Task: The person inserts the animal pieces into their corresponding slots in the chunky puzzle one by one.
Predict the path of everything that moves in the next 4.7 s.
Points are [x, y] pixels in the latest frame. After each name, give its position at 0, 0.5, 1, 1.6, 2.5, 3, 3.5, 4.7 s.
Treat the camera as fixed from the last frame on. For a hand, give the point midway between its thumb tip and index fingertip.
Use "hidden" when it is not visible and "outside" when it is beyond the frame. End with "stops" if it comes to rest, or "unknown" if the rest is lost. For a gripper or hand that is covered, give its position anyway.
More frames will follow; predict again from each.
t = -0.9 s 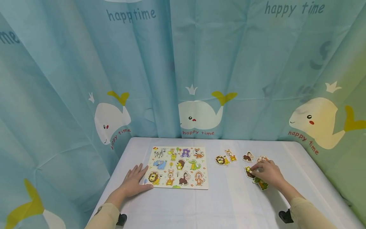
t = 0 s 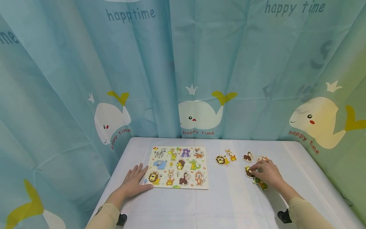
brown hedgehog puzzle piece: [250, 171] [245, 171] [244, 171] [243, 171] [243, 172] [243, 171] [231, 166] [190, 162]
right hand: [251, 173] [246, 172] [245, 172] [245, 173] [244, 172] [244, 173] [232, 166] [189, 161]

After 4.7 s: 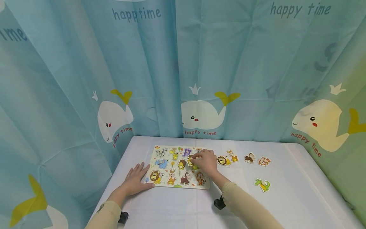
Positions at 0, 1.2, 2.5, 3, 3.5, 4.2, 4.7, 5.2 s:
brown hedgehog puzzle piece: [192, 162] [183, 165] stops
right hand: [191, 160] [182, 165] [182, 165] [182, 165] [182, 165] [198, 156] [223, 160] [248, 171]

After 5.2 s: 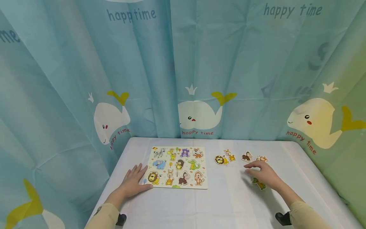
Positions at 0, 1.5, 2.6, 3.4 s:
green crocodile puzzle piece: [259, 183] [259, 183] [259, 183] [253, 176]
right hand: [245, 169] [260, 183] [260, 183] [254, 176]

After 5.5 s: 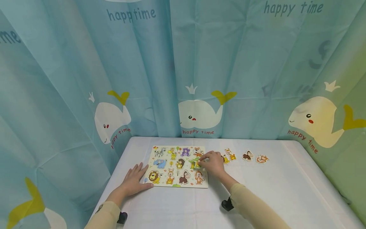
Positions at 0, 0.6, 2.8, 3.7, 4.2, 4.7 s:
right hand: [199, 163] [195, 164] [195, 165] [202, 161] [213, 157] [219, 158]

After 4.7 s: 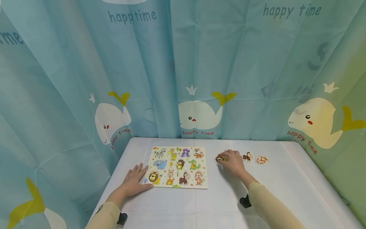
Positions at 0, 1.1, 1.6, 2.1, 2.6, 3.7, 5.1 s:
yellow lion puzzle piece: [221, 160] [221, 159] [221, 160] [221, 160] [221, 160] [203, 154] [168, 168]
right hand: [219, 159] [223, 160] [222, 160] [222, 160] [222, 160] [203, 155] [168, 169]

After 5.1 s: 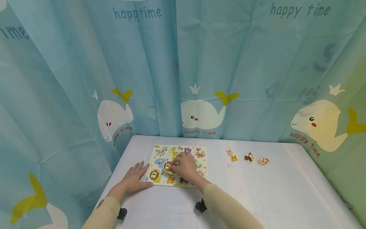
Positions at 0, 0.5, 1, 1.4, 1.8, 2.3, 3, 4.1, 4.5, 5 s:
yellow lion puzzle piece: [170, 167] [164, 171] [158, 174] [157, 175] stops
right hand: [169, 168] [163, 171] [159, 174] [157, 175] [156, 175] [154, 175] [154, 176] [158, 173] [177, 160] [203, 154]

